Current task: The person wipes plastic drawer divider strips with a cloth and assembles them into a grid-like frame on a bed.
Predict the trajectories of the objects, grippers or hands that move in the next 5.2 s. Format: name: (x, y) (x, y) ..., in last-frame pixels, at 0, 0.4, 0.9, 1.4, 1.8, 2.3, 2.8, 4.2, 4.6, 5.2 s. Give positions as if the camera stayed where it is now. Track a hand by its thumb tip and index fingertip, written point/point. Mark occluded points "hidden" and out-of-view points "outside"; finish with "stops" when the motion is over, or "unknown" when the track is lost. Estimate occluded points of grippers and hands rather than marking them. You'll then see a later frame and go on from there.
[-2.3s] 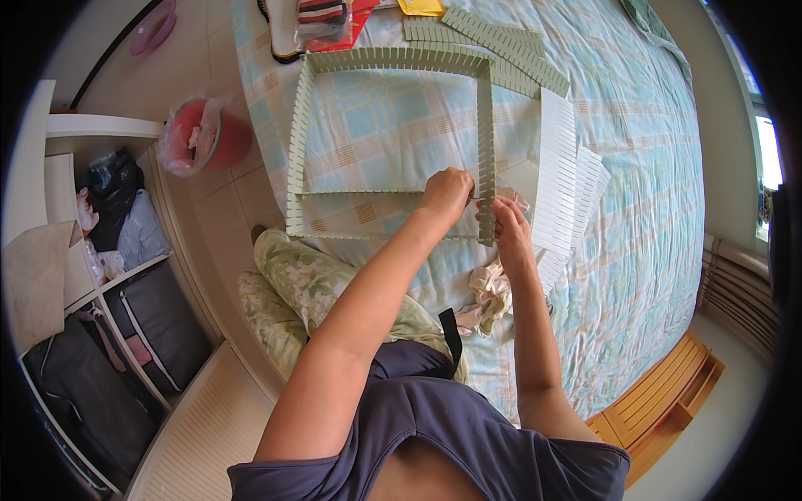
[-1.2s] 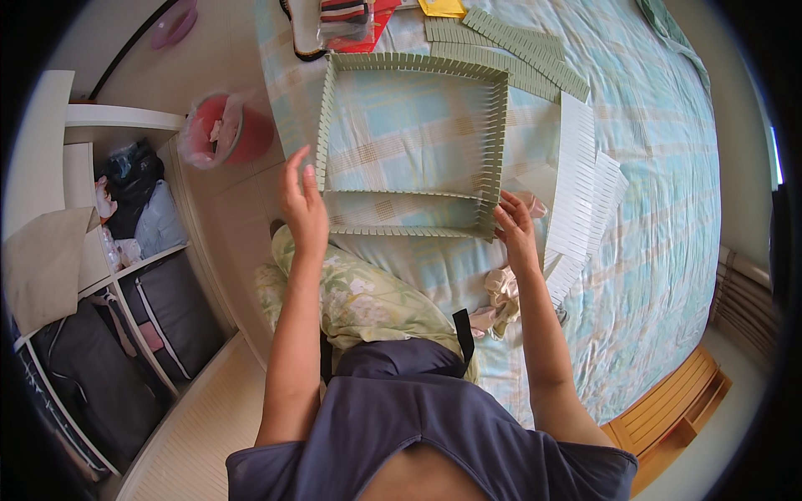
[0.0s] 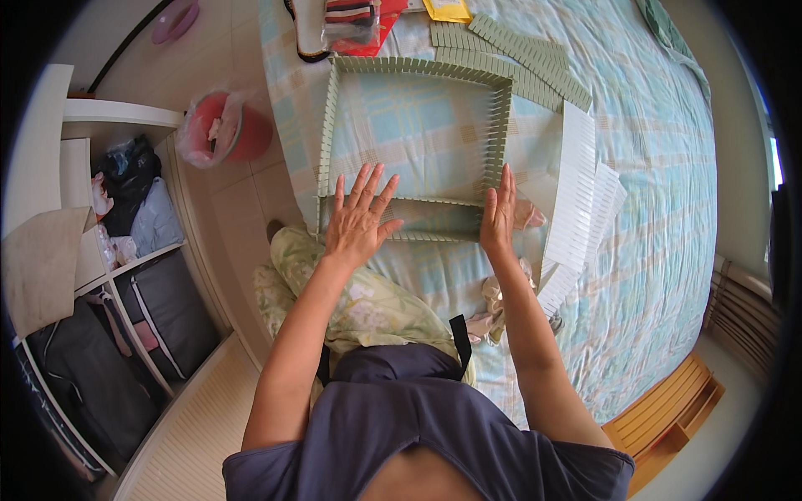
green slotted divider strip: (503, 69) (503, 69) (503, 69) (503, 69) (503, 69) (503, 69) (507, 69) (157, 370) (153, 395) (178, 390)
beige wiping cloth: (43, 266) (43, 266) (43, 266) (43, 266) (43, 266) (43, 266) (43, 266) (43, 266) (27, 304) (93, 270)
left hand: (399, 218)/(399, 176) (314, 215)/(293, 195) (326, 210)/(315, 197) (338, 211)/(312, 194) (345, 215)/(328, 190) (377, 229)/(387, 216) (311, 250)/(320, 239) (162, 401)/(163, 345) (156, 421)/(148, 369) (177, 422)/(200, 351)
right hand: (491, 189)/(508, 166) (503, 200)/(524, 178) (487, 227)/(498, 203) (455, 228)/(446, 209) (532, 234)/(530, 216) (563, 154)/(570, 140) (535, 81)/(530, 82) unknown

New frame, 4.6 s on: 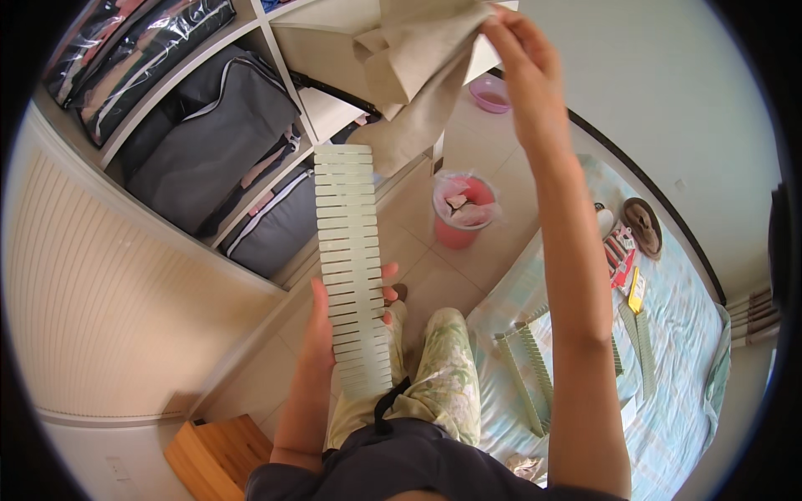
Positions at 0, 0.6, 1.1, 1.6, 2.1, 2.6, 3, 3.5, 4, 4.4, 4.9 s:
green slotted divider strip: (352, 269) (466, 322) (466, 350) (481, 320) (468, 267) (518, 256) (458, 261) (496, 244) (499, 337) (522, 330) (470, 253)
beige wiping cloth: (416, 73) (464, 182) (467, 258) (514, 246) (455, 324) (506, 305) (487, 363) (484, 281) (510, 252) (538, 241) (483, 305)
left hand: (307, 273)/(374, 257) (422, 329)/(472, 322) (437, 335)/(474, 338) (467, 296)/(494, 302) (455, 250)/(488, 243) (487, 262)/(470, 229) (457, 235)/(478, 216) (479, 262)/(523, 240) (505, 312)/(499, 282) (521, 328)/(523, 305) (481, 257)/(478, 227)
right hand: (484, 24)/(480, 20) (506, 166)/(498, 160) (496, 250)/(507, 228) (548, 247)/(552, 234) (475, 349)/(476, 332) (512, 335)/(535, 311) (518, 370)/(527, 345) (508, 300)/(521, 277) (543, 254)/(570, 232) (577, 241)/(581, 232) (491, 342)/(521, 307)

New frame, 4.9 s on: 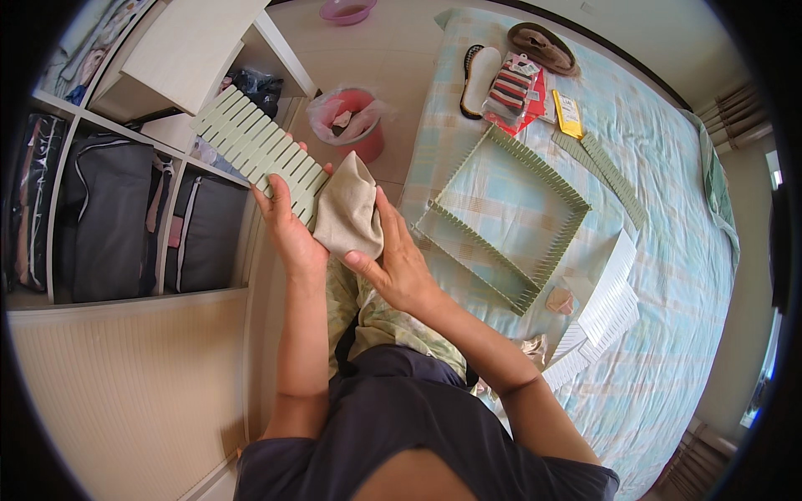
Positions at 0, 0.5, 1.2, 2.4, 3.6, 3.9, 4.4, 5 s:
green plastic divider frame: (505, 217) (505, 217) (505, 217) (505, 217) (502, 221) (507, 225) (528, 230) (501, 242)
green slotted divider strip: (286, 173) (266, 199) (200, 187) (408, 231) (355, 217) (321, 196) (403, 189) (486, 221)
beige wiping cloth: (348, 210) (362, 185) (175, 49) (161, 49) stops
left hand: (272, 174)/(274, 146) (273, 201)/(297, 170) (203, 191)/(217, 167) (364, 182)/(335, 171) (293, 188)/(283, 191) (268, 186)/(246, 200) (363, 165)/(325, 172) (430, 193)/(430, 196)
right hand: (354, 246)/(381, 192) (364, 189)/(365, 197) (127, 56)/(142, 38) (514, 242)/(533, 222) (549, 273)/(553, 268) (555, 276)/(558, 269) (578, 288)/(577, 283) (564, 290)/(564, 282)

